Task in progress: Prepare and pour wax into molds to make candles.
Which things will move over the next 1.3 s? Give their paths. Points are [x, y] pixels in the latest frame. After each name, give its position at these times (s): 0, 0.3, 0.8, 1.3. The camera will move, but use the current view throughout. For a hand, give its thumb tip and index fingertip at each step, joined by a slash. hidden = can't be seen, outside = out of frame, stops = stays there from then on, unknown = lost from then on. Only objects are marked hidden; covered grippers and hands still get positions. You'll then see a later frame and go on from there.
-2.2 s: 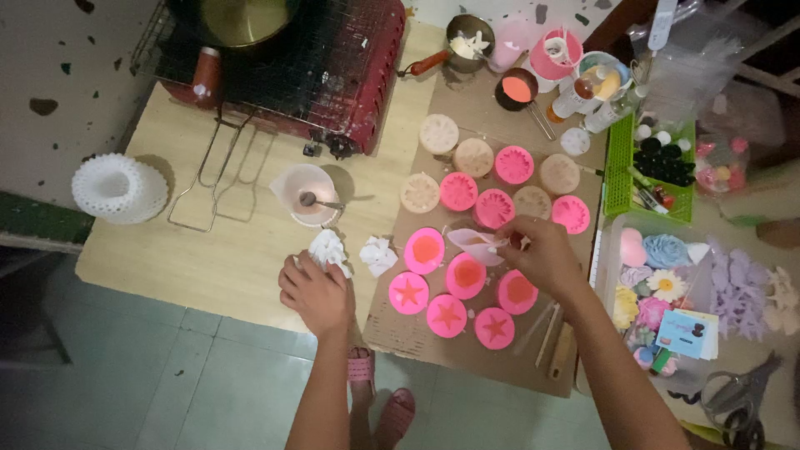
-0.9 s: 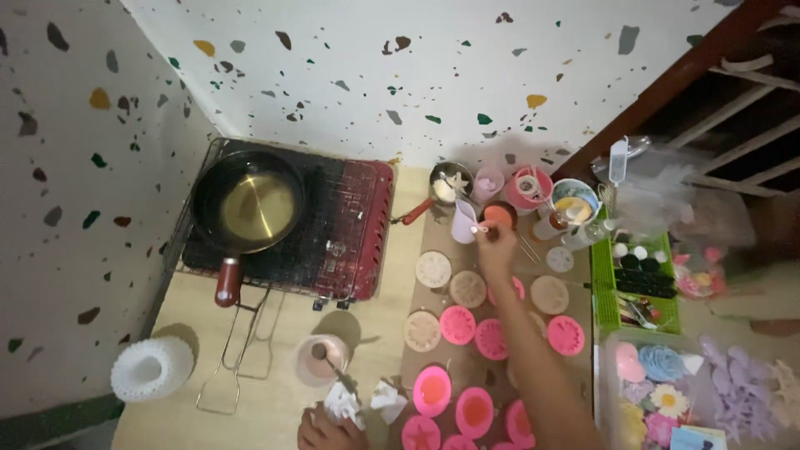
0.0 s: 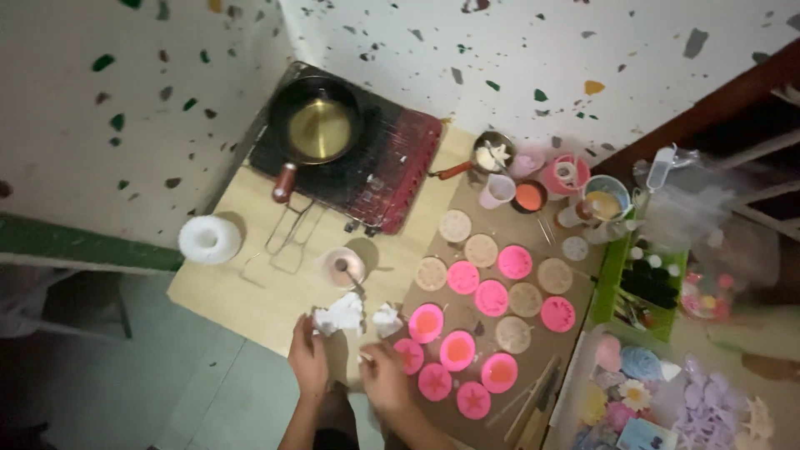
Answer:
larger crumpled white tissue: [340, 315] [341, 320] [351, 320] [329, 329]
left hand: [315, 334]/[305, 315] [332, 340]/[333, 317] [337, 331]/[337, 311] [319, 320]/[319, 309]
right hand: [366, 358]/[367, 347] [346, 326]/[351, 313] [365, 323]/[370, 307] [305, 258]/[310, 239]

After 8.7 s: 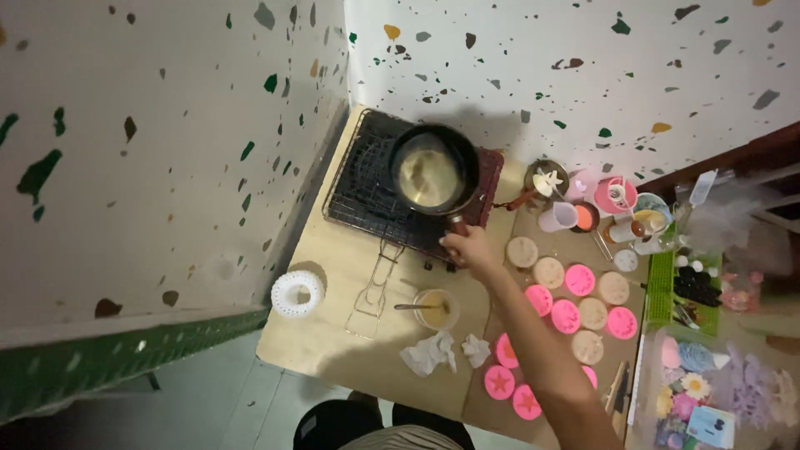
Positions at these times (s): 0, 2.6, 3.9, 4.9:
black saucepan with wooden handle: [434, 170] [401, 171] stops
small amber bottle with white label: [625, 231] [707, 270] outside [532, 432]
small white bottle cap: hidden [677, 259] outside hidden
right hand: [444, 240]/[453, 243] [665, 260]/[677, 260] outside [621, 348]/[621, 343]

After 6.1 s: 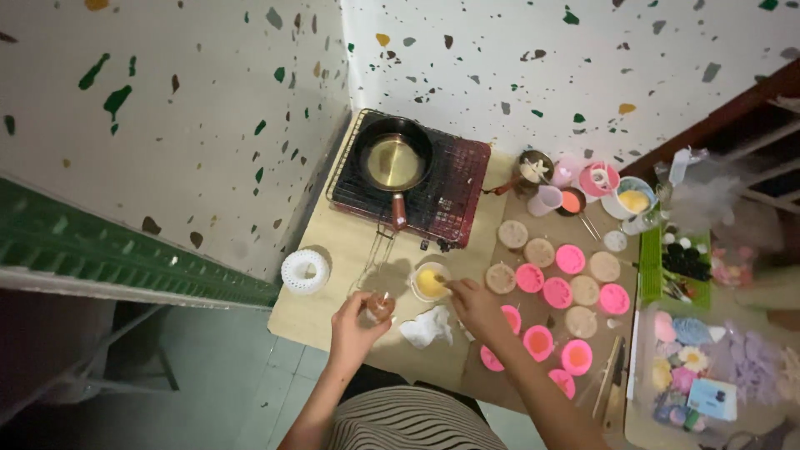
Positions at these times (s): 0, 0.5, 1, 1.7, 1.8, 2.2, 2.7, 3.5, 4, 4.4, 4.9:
long metal spoon: [450, 285] [465, 299] [481, 293] [479, 290] [480, 291] [478, 290] [477, 292] [478, 292] [471, 293] [472, 293] [476, 290]
small amber bottle with white label: [378, 307] [390, 277] [404, 270] [412, 265] stops
small white bottle cap: hidden hidden [521, 307] [518, 300] [518, 299] [517, 298] [515, 299] [514, 299] [505, 303] [508, 305] [513, 297]
left hand: [388, 320]/[374, 299] [389, 293]/[382, 273] [395, 284]/[393, 264] [394, 276]/[402, 252] [394, 275]/[403, 251] [394, 273]/[406, 248] [393, 272]/[407, 249] [394, 273]/[408, 249] [395, 273]/[404, 249] [396, 272]/[405, 250] [399, 273]/[411, 250]
right hand: [452, 298]/[445, 285] [502, 318]/[495, 315] [519, 308]/[505, 306] [520, 299]/[503, 302] [519, 298]/[503, 299] [518, 299]/[502, 300] [515, 298]/[501, 300] [515, 299]/[500, 301] [504, 304]/[492, 301] [508, 307]/[496, 305] [514, 298]/[500, 300]

